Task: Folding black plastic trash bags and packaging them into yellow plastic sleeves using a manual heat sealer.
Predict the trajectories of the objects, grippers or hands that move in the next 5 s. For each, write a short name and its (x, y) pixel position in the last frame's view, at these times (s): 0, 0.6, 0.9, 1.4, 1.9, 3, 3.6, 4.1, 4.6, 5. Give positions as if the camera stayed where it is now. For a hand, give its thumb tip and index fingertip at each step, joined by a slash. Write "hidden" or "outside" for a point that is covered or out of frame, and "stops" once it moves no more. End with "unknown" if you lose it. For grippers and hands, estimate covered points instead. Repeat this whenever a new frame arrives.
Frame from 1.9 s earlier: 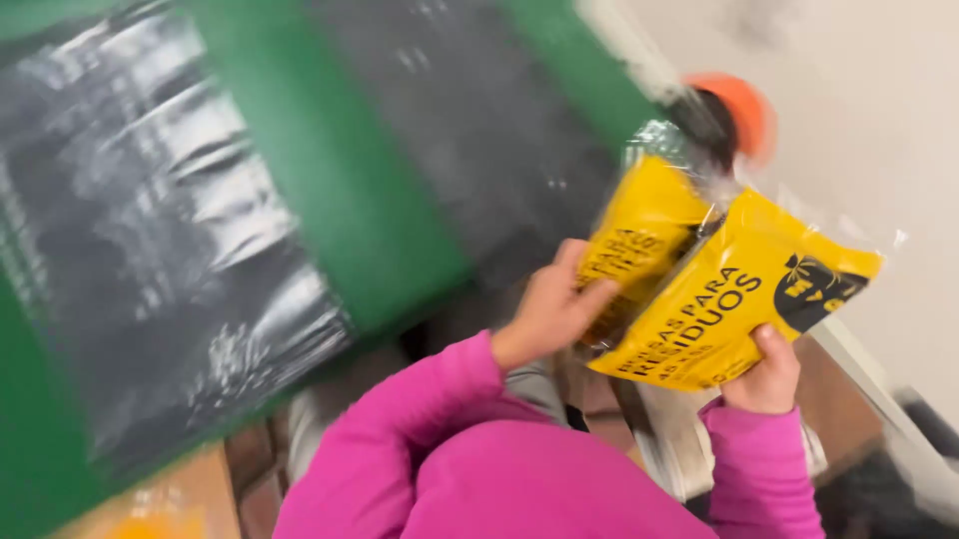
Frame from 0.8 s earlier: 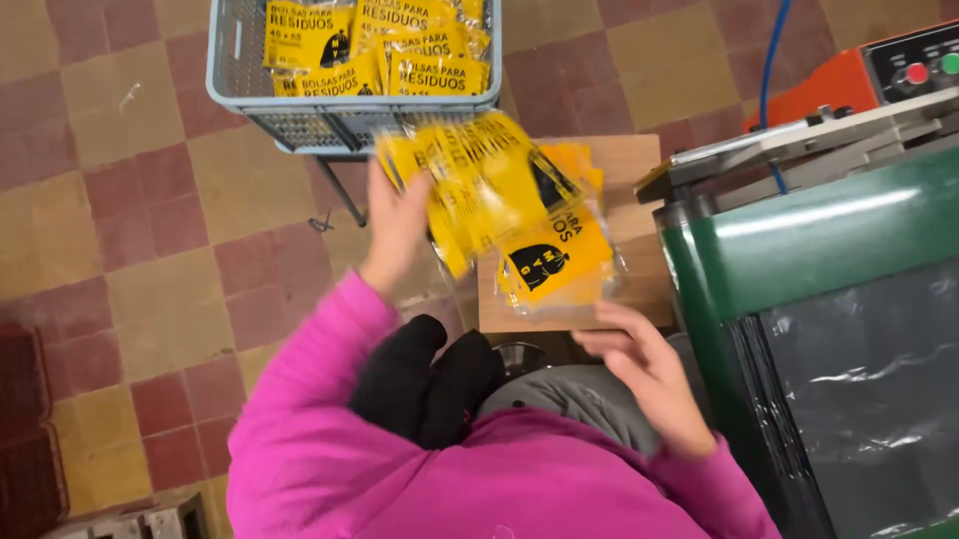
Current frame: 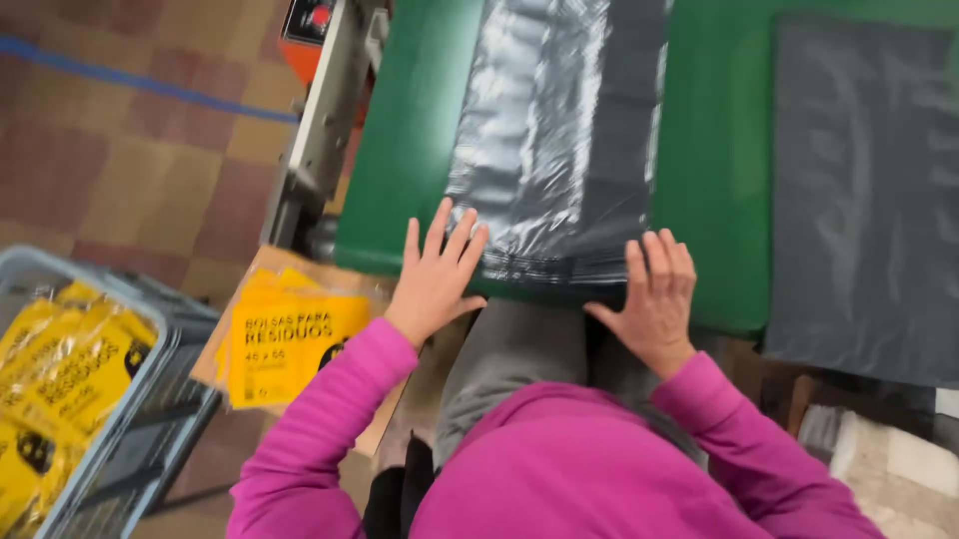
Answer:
stack of black trash bags: (562, 135) (588, 138) (594, 118) (568, 101) (552, 123) (543, 188) (593, 193) (568, 222) (606, 164) (606, 164)
stack of black trash bags: (869, 195) (869, 195) (869, 195) (869, 195) (869, 195) (869, 195) (869, 195) (869, 195) (869, 195) (930, 108)
left hand: (476, 308)/(477, 228) (504, 229)/(512, 221) (507, 259)/(520, 209) (488, 82)/(479, 70) (471, 87)/(452, 99) (517, 187)/(523, 132) (533, 227)/(534, 228) (535, 200)/(518, 176) (779, 296)/(806, 287) (795, 99)/(784, 100)
right hand: (595, 298)/(627, 244) (607, 274)/(622, 228) (621, 245)/(612, 222) (641, 113)/(647, 84) (617, 57)/(638, 25) (523, 187)/(551, 132) (546, 270)/(545, 236) (635, 298)/(617, 284) (796, 346)/(802, 339) outside

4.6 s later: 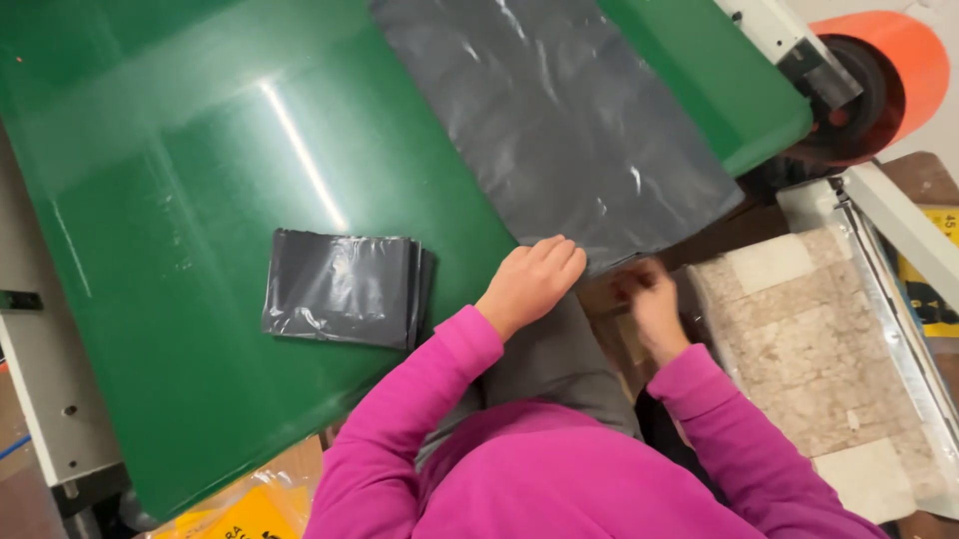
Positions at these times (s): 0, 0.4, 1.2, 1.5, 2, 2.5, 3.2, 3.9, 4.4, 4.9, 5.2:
stack of black trash bags: (554, 120) (528, 92) (510, 107) (499, 94) (536, 135) (537, 142) (577, 132) (587, 187) (603, 184) (616, 181) (635, 209)
yellow printed plastic sleeve: (255, 518) (255, 518) (255, 518) (255, 518) (255, 518) (255, 518) (255, 518) (255, 518) outside outside (290, 178)
left hand: (563, 272)/(574, 253) (446, 102)/(441, 105) (432, 134)/(429, 149) (430, 137)/(427, 157) (428, 149)/(416, 154) (511, 255)/(494, 240) (492, 81)/(508, 135) (535, 192)/(514, 170) (246, 510)/(224, 525) (147, 537)/(156, 526) (422, 189)/(419, 185)
right hand: (624, 277)/(624, 268) (642, 107)/(638, 79) (536, 14)/outside outside (664, 142)/(634, 127) (538, 249)/(524, 200) (621, 179)/(612, 160) (620, 126)/(628, 120) unknown

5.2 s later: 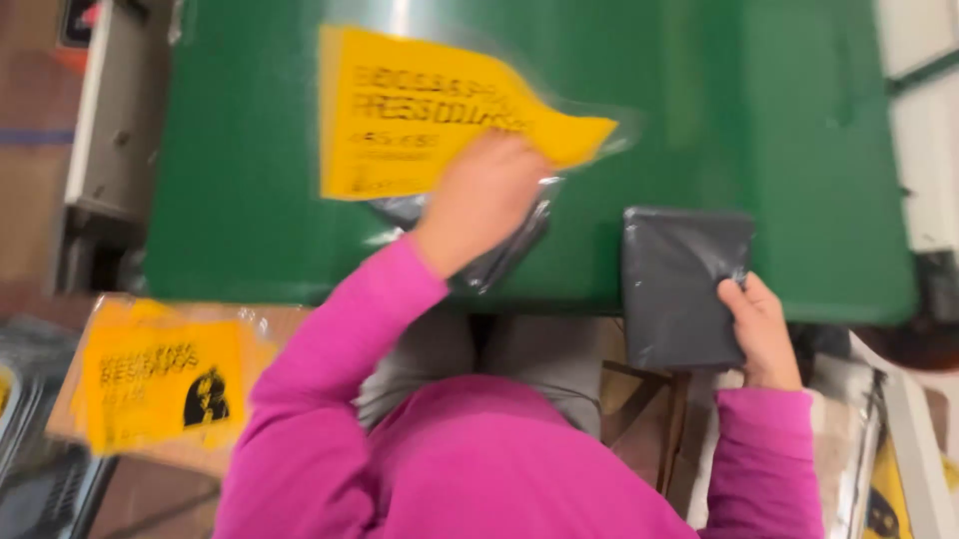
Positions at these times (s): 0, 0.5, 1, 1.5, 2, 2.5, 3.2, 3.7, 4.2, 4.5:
stack of black trash bags: (502, 247) (502, 247) (502, 247) (502, 247) (502, 247) (502, 247) (502, 247) (502, 247) (437, 248) (432, 220)
stack of black trash bags: (685, 287) (669, 285) (617, 254) (604, 270) (671, 167) (839, 140) (823, 198) (802, 238) hidden hidden
yellow printed plastic sleeve: (442, 117) (604, 129) (604, 123) (601, 112) (624, 131) (708, 232) (683, 290) (679, 289) (625, 217) (641, 219)
left hand: (530, 183)/(530, 178) (608, 192)/(605, 182) (634, 192)/(626, 171) (643, 196)/(648, 186) (634, 135)/(675, 86) (686, 181)/(708, 147) (639, 172)/(674, 164) (642, 136)/(728, 75) (417, 155)/(392, 118) (384, 176)/(371, 147)
right hand: (728, 282)/(719, 278) (712, 288)/(700, 269) (651, 244)/(648, 217) (632, 241)/(626, 223) (683, 155)/(686, 134) (767, 254)/(815, 200) (803, 324)/(842, 317) (876, 413)/(920, 339) (764, 174)/(768, 186) (694, 189)/(710, 185)

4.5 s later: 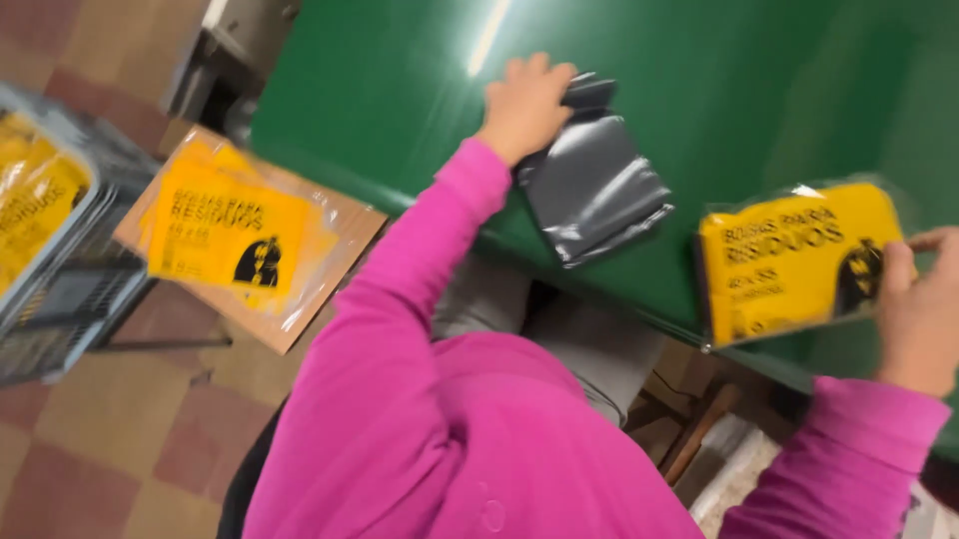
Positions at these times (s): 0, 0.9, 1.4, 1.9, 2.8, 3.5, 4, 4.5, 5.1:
stack of black trash bags: (592, 172) (656, 173) (622, 240) (631, 278) (579, 226) (653, 59) (768, 178) (741, 258) (829, 242)
yellow printed plastic sleeve: (802, 258) (810, 241) (817, 229) stops
yellow printed plastic sleeve: (228, 237) (240, 193) (253, 222) (547, 56) (613, 54) (697, 51) (737, 226) (912, 286) outside
left hand: (568, 113)/(571, 80) (312, 219)/(304, 216) (250, 216)/(257, 216) (579, 148)/(575, 132) (616, 138)/(613, 127) (626, 76)/(653, 44) (648, 169)/(671, 166) (674, 197)/(720, 120) (909, 105)/(898, 140)
right hand: (887, 247)/(908, 250) (697, 155)/(705, 136) (658, 224)/(668, 210) (677, 264)/(669, 243) (606, 192)/(605, 176) (677, 95)/(688, 81) (714, 263)/(749, 232) (779, 321)/(876, 322) (902, 261)/(926, 258)

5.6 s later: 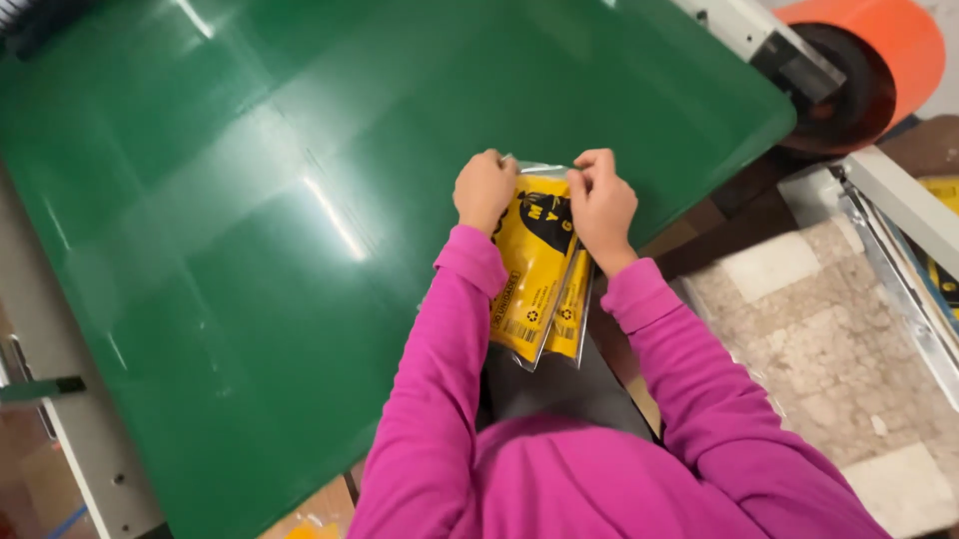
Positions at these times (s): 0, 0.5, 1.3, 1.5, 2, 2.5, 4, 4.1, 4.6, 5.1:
yellow printed plastic sleeve: (569, 299) (659, 246) (818, 357) (825, 366) (732, 489) stops
yellow printed plastic sleeve: (529, 266) (644, 289) (822, 354) (837, 363) (734, 492) stops
stack of black trash bags: hidden (275, 364) (275, 364) (275, 364) (269, 341) (247, 309) (259, 281) (257, 284) (217, 343) (281, 398)
left hand: (512, 164)/(494, 170) (596, 242)/(591, 244) (447, 419)/(393, 382) (396, 418)/(318, 400) (372, 378)/(365, 368) (402, 382)/(379, 358) (198, 313)/(191, 309) (200, 309)/(196, 307) (191, 312)/(182, 311) (319, 367)/(282, 325)
right hand: (574, 176)/(584, 167) (655, 277)/(685, 214) (869, 360)/(851, 340) (847, 335)/(836, 337) (442, 373)/(397, 299) (427, 332)/(389, 312) (318, 159)/(314, 117) (320, 160)/(320, 133) (351, 271)/(321, 268) (273, 364)/(267, 324)

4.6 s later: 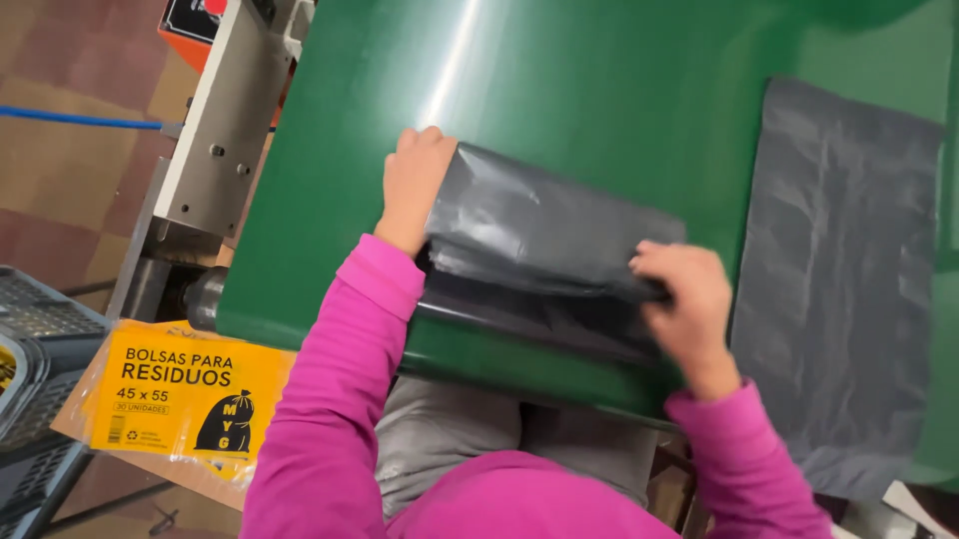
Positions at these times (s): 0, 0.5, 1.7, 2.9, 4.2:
stack of black trash bags: (547, 255) (535, 340) (645, 354) (613, 357) (613, 357)
stack of black trash bags: (839, 277) (839, 277) (839, 277) (708, 272) (730, 330)
left hand: (453, 165)/(448, 158) (518, 312)/(525, 253) (558, 281)/(539, 266) (705, 291)/(683, 287) (706, 281)/(691, 278)
right hand: (651, 279)/(646, 259) (500, 281)/(520, 243) (666, 413)/(650, 396) (860, 332)/(884, 316) (956, 440)/(933, 408)

